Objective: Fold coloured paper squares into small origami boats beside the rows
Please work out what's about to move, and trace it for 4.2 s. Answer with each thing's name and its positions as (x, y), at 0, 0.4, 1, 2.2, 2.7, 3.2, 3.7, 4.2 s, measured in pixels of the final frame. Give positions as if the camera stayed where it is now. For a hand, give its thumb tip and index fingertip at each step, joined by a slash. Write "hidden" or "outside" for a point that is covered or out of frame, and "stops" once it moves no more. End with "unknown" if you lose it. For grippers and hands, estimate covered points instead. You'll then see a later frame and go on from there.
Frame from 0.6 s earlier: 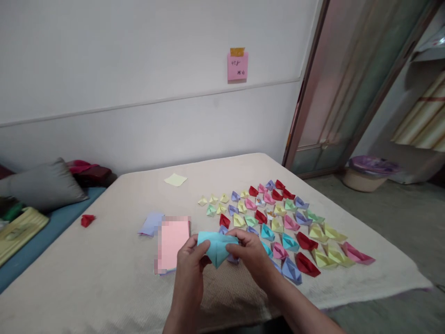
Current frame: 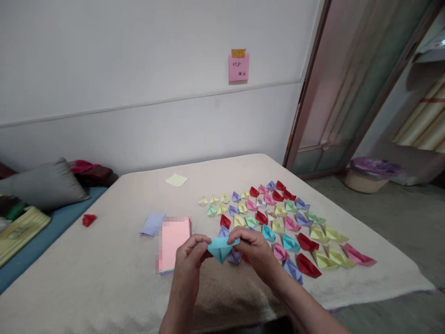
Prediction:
light blue origami paper: (221, 249) (220, 252) (221, 257) (218, 257) (219, 258) (218, 262) stops
left hand: (209, 242)/(212, 243) (216, 248)/(210, 236) (217, 243)/(208, 232) (210, 239)/(210, 243) (214, 243)/(214, 243) (214, 242)/(213, 248) (215, 244)/(213, 243) (203, 235)/(213, 241)
right hand: (233, 243)/(230, 246) (230, 246)/(225, 239) (225, 253)/(228, 255) (224, 254)/(221, 262) (218, 253)/(214, 261) (222, 258)/(220, 266) (224, 262)/(221, 267) (223, 262)/(224, 262)

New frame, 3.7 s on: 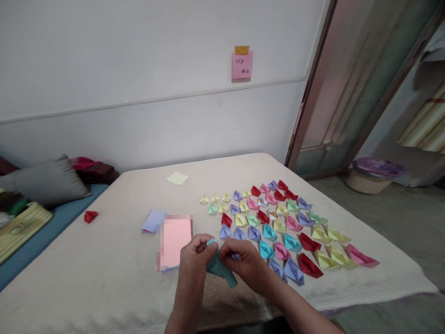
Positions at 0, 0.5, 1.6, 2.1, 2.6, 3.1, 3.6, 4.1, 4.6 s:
light blue origami paper: (219, 263) (220, 262) (223, 262) (224, 262) (224, 263) (223, 265) (226, 263) (225, 259) (234, 259)
left hand: (217, 242)/(215, 241) (205, 232)/(215, 238) (212, 241)/(212, 240) (215, 245)/(215, 243) (215, 245)/(211, 240) (214, 242)/(216, 252) (218, 245)/(216, 260) (216, 244)/(213, 256) (224, 254)/(223, 265)
right hand: (225, 260)/(223, 265) (225, 260)/(226, 260) (226, 260)/(229, 254) (227, 261)/(230, 254) (226, 263)/(228, 254) (227, 264)/(227, 258) (229, 261)/(228, 257) (229, 255)/(228, 250) (234, 247)/(232, 240)

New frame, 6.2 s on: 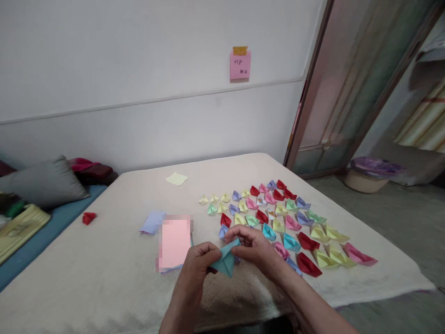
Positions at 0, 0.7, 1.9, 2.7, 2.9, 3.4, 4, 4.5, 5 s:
light blue origami paper: (226, 259) (224, 257) (228, 254) (230, 251) (228, 253) (225, 252) (225, 248) (225, 252) (222, 256)
left hand: (222, 251)/(219, 261) (219, 250)/(215, 260) (224, 248)/(223, 260) (223, 248)/(220, 260) (223, 247)/(219, 260) (218, 246)/(216, 257) (226, 247)/(231, 253) (215, 243)/(215, 240) (218, 246)/(220, 242)
right hand: (232, 251)/(227, 238) (235, 244)/(238, 242) (233, 243)/(233, 238) (226, 246)/(230, 233) (231, 238)/(233, 233) (241, 227)/(234, 228) (228, 246)/(228, 246) (224, 246)/(230, 251) (222, 248)/(228, 256)

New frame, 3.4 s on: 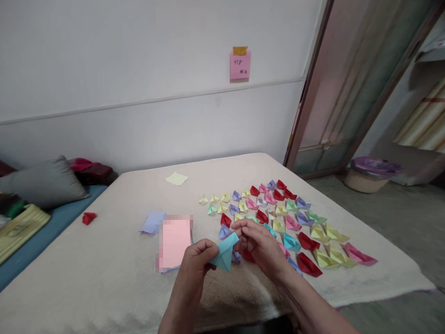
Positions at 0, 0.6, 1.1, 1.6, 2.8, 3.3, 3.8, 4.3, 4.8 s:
light blue origami paper: (225, 252) (226, 248) (225, 252) (223, 256) (222, 261) (217, 258) (216, 256) stops
left hand: (218, 246)/(216, 257) (226, 247)/(231, 253) (215, 243)/(215, 240) (218, 246)/(220, 242) (222, 246)/(218, 245) (214, 239)/(212, 246) (212, 238)/(212, 249) stops
right hand: (241, 227)/(234, 227) (228, 246)/(228, 246) (225, 246)/(230, 251) (223, 248)/(228, 256) (223, 252)/(225, 258) (225, 257)/(226, 254) (226, 259)/(225, 255) stops

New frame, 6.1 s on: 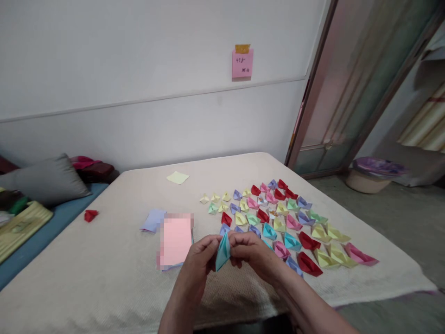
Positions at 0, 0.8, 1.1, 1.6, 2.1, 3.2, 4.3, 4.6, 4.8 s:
light blue origami paper: (223, 251) (226, 250) (225, 248) (226, 239) (225, 246) (224, 240) stops
left hand: (220, 239)/(228, 242) (220, 241)/(221, 254) (220, 242)/(219, 254) (220, 249)/(225, 246) (219, 241)/(217, 246) (220, 247)/(223, 246) (225, 242)/(227, 251) (226, 243)/(226, 250) (223, 242)/(222, 246)
right hand: (233, 254)/(231, 257) (232, 239)/(234, 239) (229, 247)/(233, 249) (237, 239)/(227, 240) (230, 239)/(234, 246) (234, 242)/(234, 244) (227, 242)/(228, 250) stops

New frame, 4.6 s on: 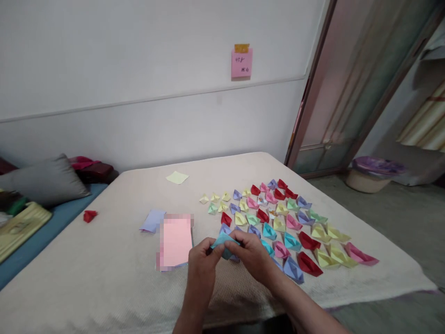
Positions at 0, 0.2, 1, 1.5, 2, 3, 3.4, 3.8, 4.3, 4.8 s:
light blue origami paper: (223, 244) (224, 243) (223, 236) (221, 232) (233, 252) (225, 247) (225, 247) (225, 243) (219, 242) (223, 245)
left hand: (226, 244)/(226, 250) (222, 242)/(222, 247) (229, 246)/(231, 251) (223, 239)/(224, 247) (226, 251)/(231, 259) (220, 245)/(221, 242) (220, 247)/(219, 245) (219, 245)/(215, 251) (225, 245)/(215, 232) (226, 245)/(225, 246)
right hand: (225, 241)/(229, 252) (227, 240)/(228, 250) (230, 232)/(233, 245) (232, 229)/(234, 246) (232, 253)/(229, 246) (230, 244)/(227, 242) (233, 248)/(227, 250) (235, 243)/(231, 233) (228, 239)/(225, 245) (226, 244)/(222, 248)

